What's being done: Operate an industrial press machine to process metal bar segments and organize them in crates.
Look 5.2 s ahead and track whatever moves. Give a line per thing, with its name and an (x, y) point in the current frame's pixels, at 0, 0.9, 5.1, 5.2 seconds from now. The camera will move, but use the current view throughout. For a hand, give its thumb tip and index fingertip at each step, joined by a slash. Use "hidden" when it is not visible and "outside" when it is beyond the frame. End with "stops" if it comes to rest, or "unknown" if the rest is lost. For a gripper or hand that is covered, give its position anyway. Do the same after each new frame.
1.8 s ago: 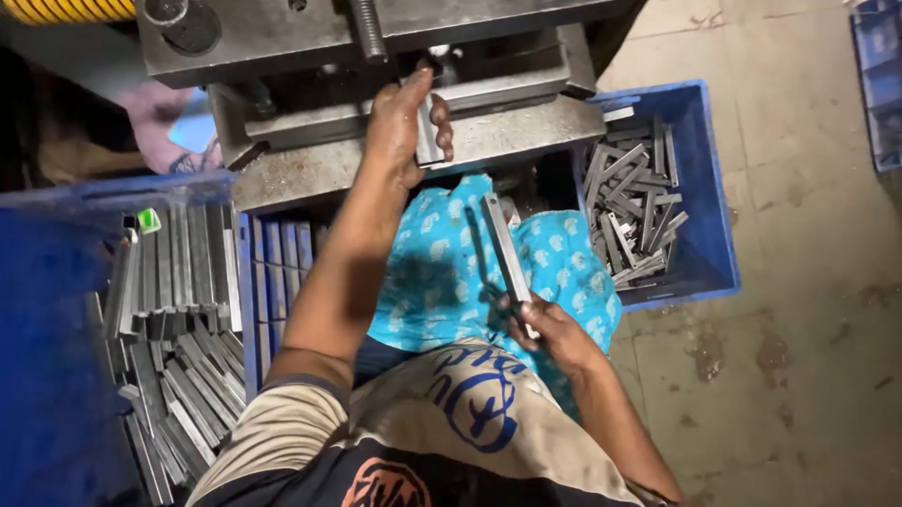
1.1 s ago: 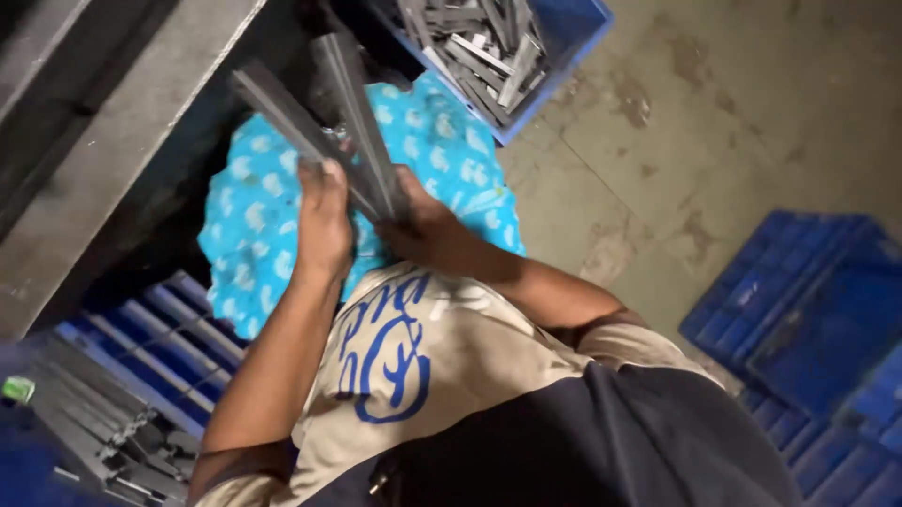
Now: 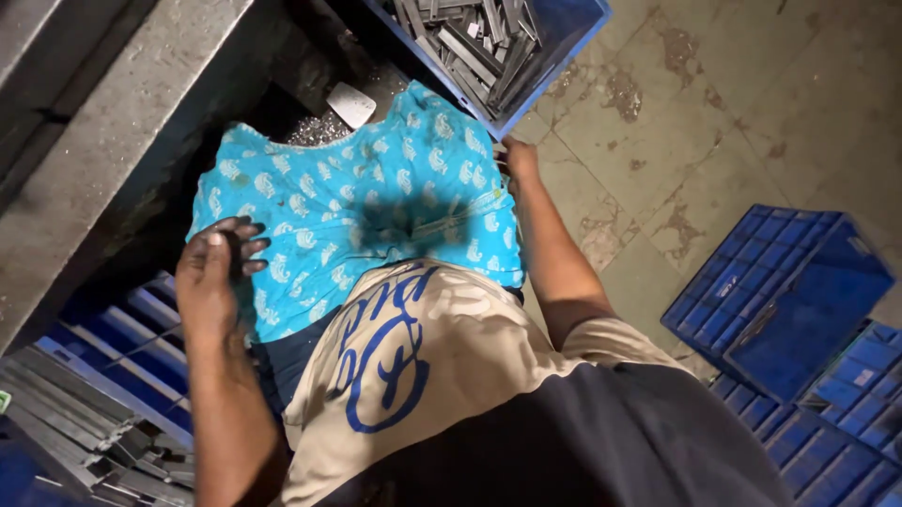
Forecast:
left hand: (220, 234)/(235, 224) (86, 455)/(68, 466) unknown
right hand: (502, 136)/(495, 142) (443, 81)/(460, 73) (367, 109)/(384, 77) (293, 149)/(295, 110)

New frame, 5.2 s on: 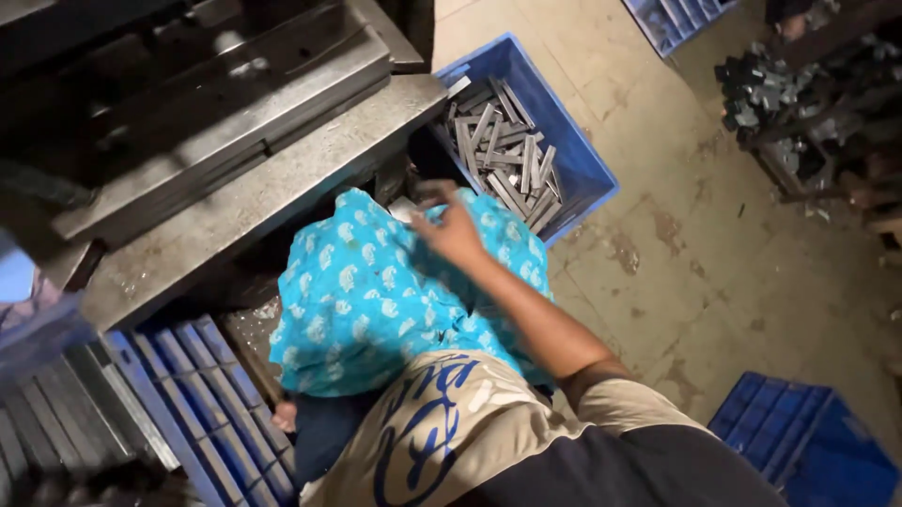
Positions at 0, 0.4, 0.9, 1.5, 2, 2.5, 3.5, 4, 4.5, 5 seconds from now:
bundle of square metal bars: hidden (161, 321) (219, 317) (203, 318) (182, 370) (165, 389) (187, 332) (202, 297) (184, 351) (179, 332)
left hand: (53, 483)/(65, 425) (206, 351)/(224, 318) (264, 332)/(246, 301) (247, 329)/(233, 306) (240, 359)/(203, 346) (210, 381)/(197, 360) (212, 353)/(235, 329) (221, 341)/(228, 319) (203, 356)/(214, 326) (246, 325)/(240, 302)
right hand: (408, 222)/(421, 194) (249, 415)/(222, 322) (277, 324)/(263, 301) (257, 323)/(256, 286) (266, 250)/(237, 228) (232, 217)/(215, 189) (242, 347)/(247, 316) (251, 271)/(229, 251) (210, 281)/(208, 226) (240, 338)/(221, 300)

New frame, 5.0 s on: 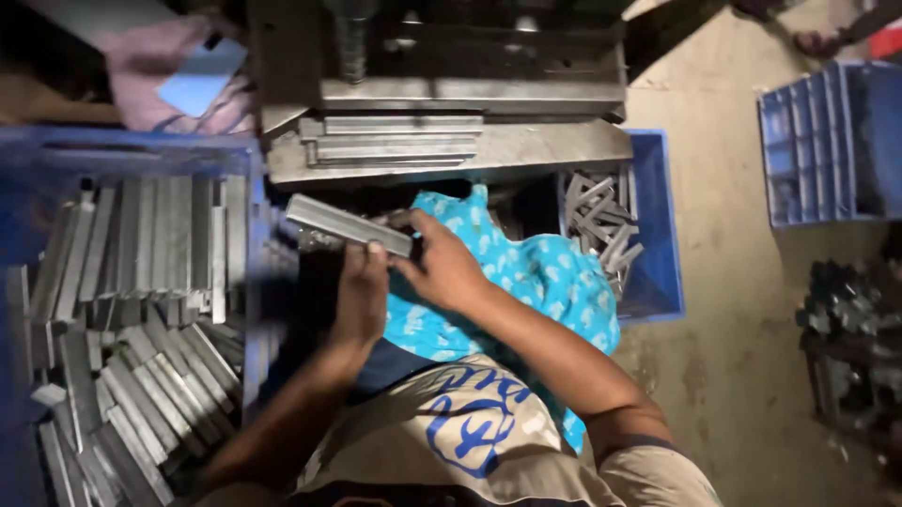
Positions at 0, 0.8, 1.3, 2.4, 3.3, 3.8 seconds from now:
bundle of square metal bars: (350, 228) (350, 147) (378, 132) stops
left hand: (378, 249)/(381, 228) (321, 172)/(233, 124) (301, 147)/(215, 86) (330, 149)/(235, 85) (344, 160)/(244, 107) (396, 186)/(349, 131)
right hand: (389, 260)/(394, 221) (372, 175)/(388, 135) (527, 105)/(600, 79) (411, 172)/(465, 122) (438, 191)/(482, 153) (532, 247)/(556, 234)

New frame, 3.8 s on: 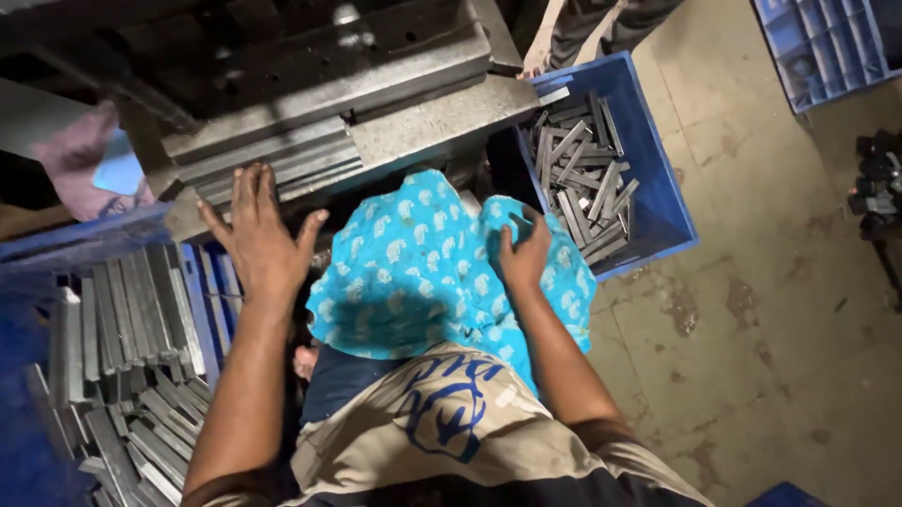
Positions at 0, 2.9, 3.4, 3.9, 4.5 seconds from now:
right hand: (505, 228)/(527, 209) (578, 248)/(532, 238) (574, 245)/(528, 236) (575, 244)/(528, 233) (565, 247)/(524, 233)

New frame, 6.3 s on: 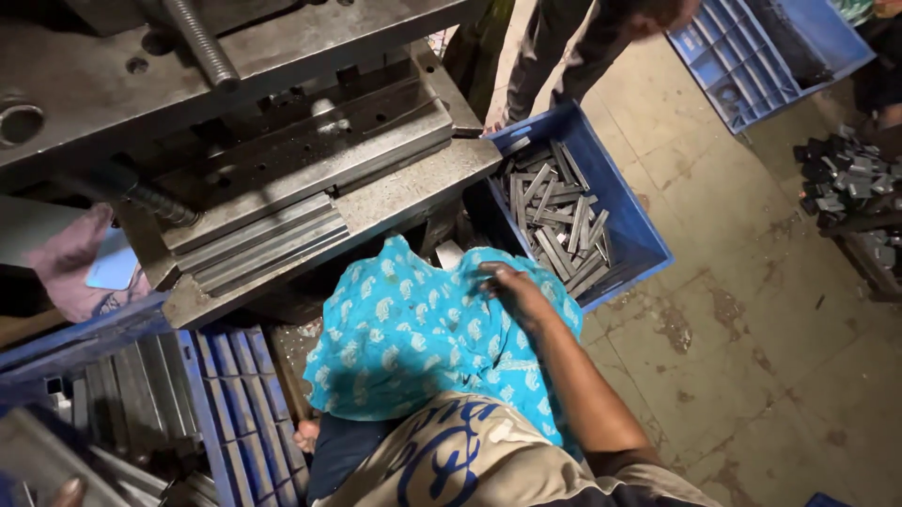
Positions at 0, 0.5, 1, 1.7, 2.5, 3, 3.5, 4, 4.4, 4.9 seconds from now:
bundle of square metal bars: (63, 462) (214, 358) (219, 338) (212, 339) (271, 319) (349, 281) (302, 326) (310, 349) (343, 294) (339, 333)
left hand: (111, 474)/(132, 458) (232, 383)/(276, 354) (264, 357)/(264, 338) (235, 373)/(253, 339) (293, 339)/(283, 312) (370, 312)/(358, 298) (335, 335)/(315, 310) (325, 356)/(315, 334) (352, 307)/(351, 275) (333, 332)/(327, 306)
right hand: (498, 268)/(477, 262) (260, 428)/(255, 339) (287, 363)/(281, 333) (265, 397)/(259, 331) (336, 324)/(333, 288) (387, 310)/(376, 280) (451, 247)/(451, 216) (399, 181)/(412, 148) (369, 329)/(359, 308) (426, 185)/(413, 155)

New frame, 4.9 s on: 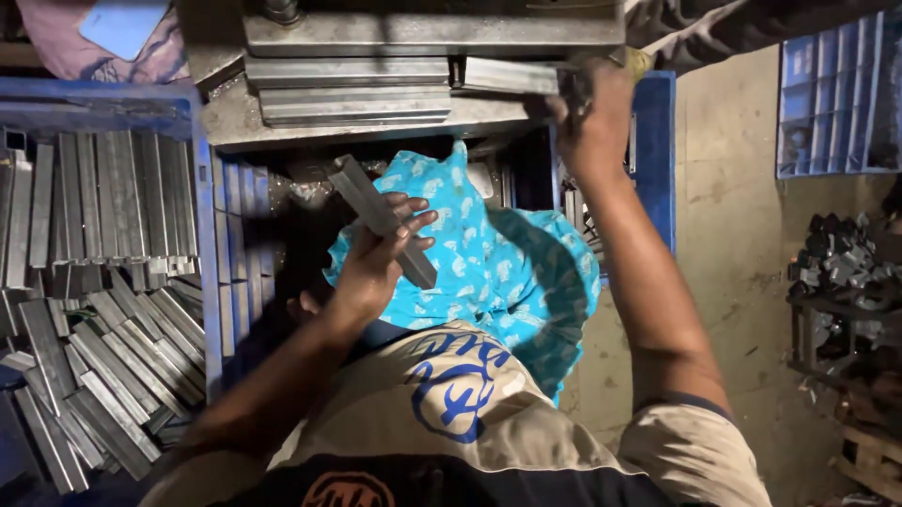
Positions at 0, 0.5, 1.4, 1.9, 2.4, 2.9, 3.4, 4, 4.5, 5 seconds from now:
bundle of square metal bars: (383, 223) (428, 186) (530, 71) stops
bundle of square metal bars: hidden hidden (133, 168) (133, 168) (126, 167) (138, 208) (116, 224) (282, 214) (287, 224) (317, 208)
left hand: (401, 228)/(400, 195) (442, 199)/(455, 165) (145, 175)/(97, 163) (167, 156)/(82, 143) (168, 162)/(73, 151) (176, 217)/(128, 219) (99, 252)/(140, 212) (285, 237)/(291, 209) (317, 258)/(294, 234) (321, 211)/(327, 178)
right hand: (556, 106)/(571, 64) (449, 231)/(455, 192) (584, 153)/(639, 139) (573, 218)/(612, 215) (571, 223)/(599, 219) (580, 229)/(612, 221) (518, 199)/(520, 178) (320, 249)/(333, 236) (326, 253)/(334, 255) (411, 218)/(410, 180)

